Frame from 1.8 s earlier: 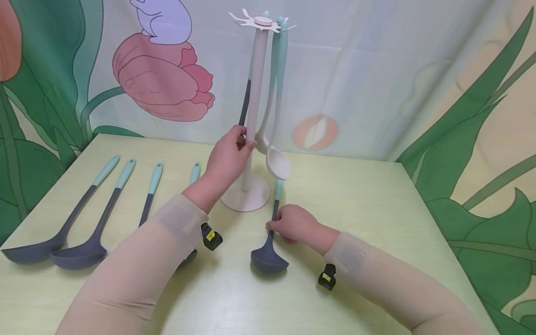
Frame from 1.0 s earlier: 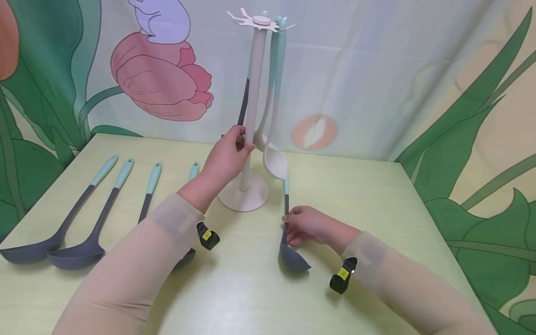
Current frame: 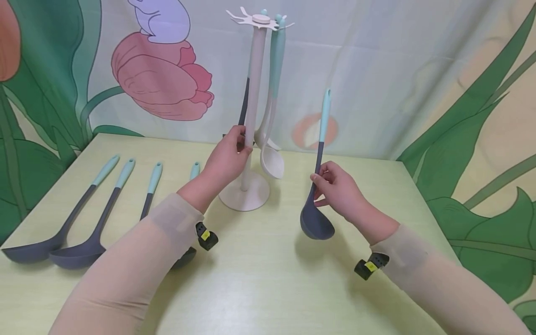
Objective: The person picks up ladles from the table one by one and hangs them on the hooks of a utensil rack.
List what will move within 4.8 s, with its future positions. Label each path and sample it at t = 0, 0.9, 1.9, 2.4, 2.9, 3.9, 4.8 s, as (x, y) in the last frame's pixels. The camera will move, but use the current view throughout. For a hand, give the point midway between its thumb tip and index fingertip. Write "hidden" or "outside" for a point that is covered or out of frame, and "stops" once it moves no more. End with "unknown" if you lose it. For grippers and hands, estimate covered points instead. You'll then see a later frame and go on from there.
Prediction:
dark ladle with mint handle: (318, 166) (303, 121) (293, 120) (282, 115) (280, 113) stops
left hand: (246, 141) (249, 141) (252, 141) (252, 141) (252, 142) (231, 151) (186, 203)
right hand: (301, 177) (288, 152) (281, 150) (270, 144) (266, 144) (280, 141) (302, 48)

